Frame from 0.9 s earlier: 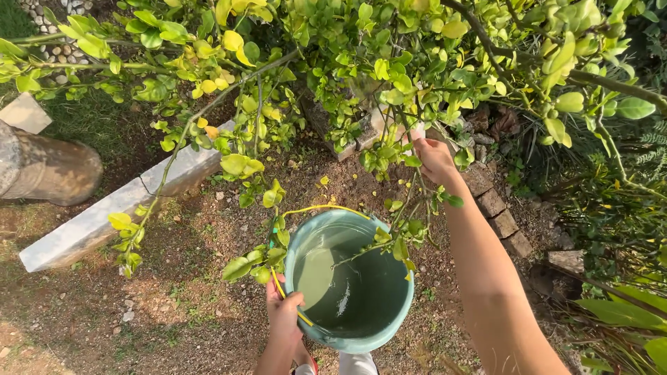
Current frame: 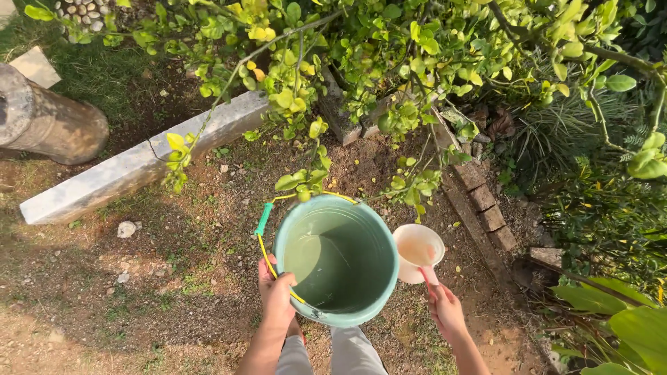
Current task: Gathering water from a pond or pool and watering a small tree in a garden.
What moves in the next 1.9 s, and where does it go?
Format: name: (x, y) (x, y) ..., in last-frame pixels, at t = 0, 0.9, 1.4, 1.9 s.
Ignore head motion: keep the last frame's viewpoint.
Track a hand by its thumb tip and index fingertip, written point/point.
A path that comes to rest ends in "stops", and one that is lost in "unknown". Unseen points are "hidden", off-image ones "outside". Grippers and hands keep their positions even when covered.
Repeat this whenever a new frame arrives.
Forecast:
green plastic bucket with yellow handle: (337, 260) (212, 297) outside hidden
pale pink water dipper: (418, 254) (319, 295) (218, 334) outside
left hand: (293, 276)/(277, 261) (168, 326)/(138, 313) outside unknown
right hand: (434, 286)/(426, 284) (364, 358)/(356, 338) outside unknown

